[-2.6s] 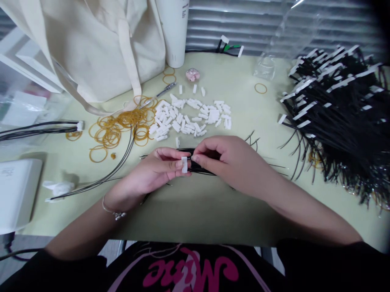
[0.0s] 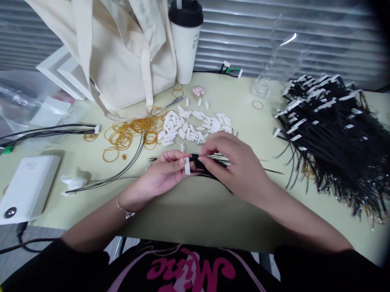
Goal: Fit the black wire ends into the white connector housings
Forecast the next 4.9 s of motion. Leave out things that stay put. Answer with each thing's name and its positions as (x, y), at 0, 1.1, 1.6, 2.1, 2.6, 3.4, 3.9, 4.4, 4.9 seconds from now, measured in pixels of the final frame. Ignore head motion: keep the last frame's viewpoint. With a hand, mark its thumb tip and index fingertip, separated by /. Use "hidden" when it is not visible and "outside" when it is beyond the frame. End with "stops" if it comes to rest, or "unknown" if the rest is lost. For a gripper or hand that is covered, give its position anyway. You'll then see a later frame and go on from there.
white connector housing with black wires: (187, 166) (189, 163) (176, 141) (173, 143) (173, 143) (172, 142) (171, 140) (170, 141) (172, 149)
single black wire: hidden hidden hidden hidden hidden hidden (170, 186) (249, 156) (217, 162)
left hand: (187, 162)/(187, 157) (191, 161)/(193, 155) (179, 145)/(180, 137) (174, 146)/(174, 139) (173, 145)/(173, 139) (173, 145)/(173, 138) (172, 144)/(173, 138) (173, 144)/(173, 139) (174, 152)/(174, 142)
right hand: (201, 159)/(200, 159) (202, 156)/(203, 158) (168, 202)/(166, 202) (160, 195)/(159, 195) (155, 195)/(158, 195) (153, 196)/(157, 195) (145, 181)/(146, 182) (207, 151)/(204, 147) (192, 155)/(197, 147)

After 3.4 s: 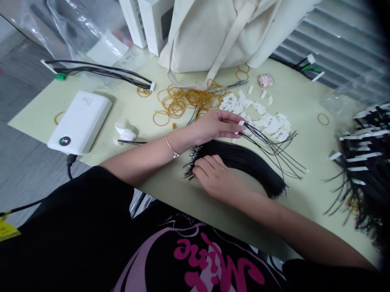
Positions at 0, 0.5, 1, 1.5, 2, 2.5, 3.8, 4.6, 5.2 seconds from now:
white connector housing with black wires: (241, 126) (240, 123) (246, 123) (261, 132) (260, 135) (261, 134) (257, 134) (255, 136) (258, 136)
single black wire: hidden (256, 171) outside (317, 164) (311, 166) (311, 166) (295, 166) (289, 167) (293, 170)
left hand: (240, 129)/(245, 122) (240, 127)/(244, 121) (251, 128)/(248, 122) (265, 136)/(263, 126) (265, 140)/(261, 131) (263, 139)/(263, 129) (262, 137)/(260, 130) (262, 140)/(257, 133) (263, 142)/(255, 138)
right hand: (201, 173)/(199, 173) (223, 156)/(218, 157) (359, 148)/(340, 142) (282, 146)/(291, 140) (280, 149)/(287, 142) (280, 147)/(287, 144) (264, 144)/(262, 147) (258, 144)/(254, 151) (260, 145)/(253, 152)

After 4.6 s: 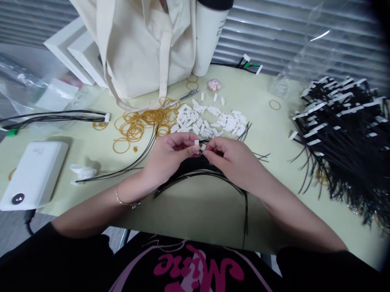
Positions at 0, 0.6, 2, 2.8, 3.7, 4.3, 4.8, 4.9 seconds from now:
single black wire: (235, 166) (237, 169) (238, 154) (232, 147) stops
left hand: (202, 149)/(200, 142) (200, 152)/(199, 147) (197, 146)/(201, 146) stops
right hand: (204, 152)/(206, 158) (204, 154)/(204, 159) (216, 151)/(212, 153) (209, 146)/(207, 148) (216, 149)/(215, 152) stops

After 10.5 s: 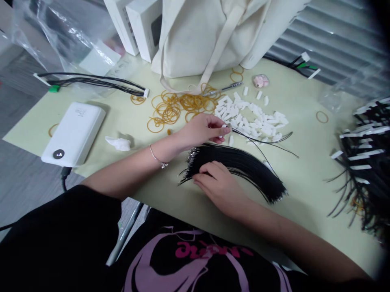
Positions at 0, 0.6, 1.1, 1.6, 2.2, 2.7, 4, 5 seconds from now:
white connector housing with black wires: (225, 129) (228, 131) (241, 142) (244, 145) (247, 147) (246, 147) (245, 150) (252, 150)
single black wire: hidden (252, 175) (299, 159) (297, 160) (297, 163) (301, 163) (291, 170) (295, 169)
left hand: (232, 132)/(226, 134) (235, 134)/(233, 135) (248, 141)/(249, 139) (250, 143)/(251, 138) (255, 146)/(250, 142) (250, 148)/(246, 142) (248, 155)/(249, 146) (253, 152)/(261, 143)
right hand: (199, 180)/(197, 180) (233, 170)/(228, 172) (275, 151)/(272, 165) (277, 155)/(276, 165) (275, 156)/(274, 168) (276, 158)/(280, 174) (260, 154)/(260, 164) (268, 157)/(275, 173)

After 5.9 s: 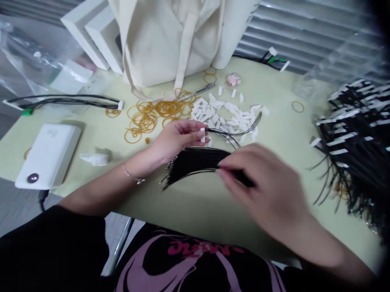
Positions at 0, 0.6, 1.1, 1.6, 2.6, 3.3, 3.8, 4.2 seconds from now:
white connector housing with black wires: (203, 135) (200, 133) (199, 134) (200, 133) (199, 132) (199, 132) (199, 134) (197, 128)
single black wire: (235, 144) (229, 153) (229, 154) (230, 154) (228, 152) (229, 153) (237, 151) (238, 143)
left hand: (207, 135)/(206, 129) (201, 134)/(203, 128) (201, 134)/(203, 128) (201, 133)/(203, 128) (200, 132)/(202, 127) (199, 133)/(201, 128) (204, 134)/(202, 129) (201, 128)/(200, 122)
right hand: (221, 169)/(218, 166) (179, 178)/(179, 178) (179, 175)/(178, 177) (178, 174)/(178, 174) (178, 180)/(178, 179) (186, 167)/(183, 169) unknown

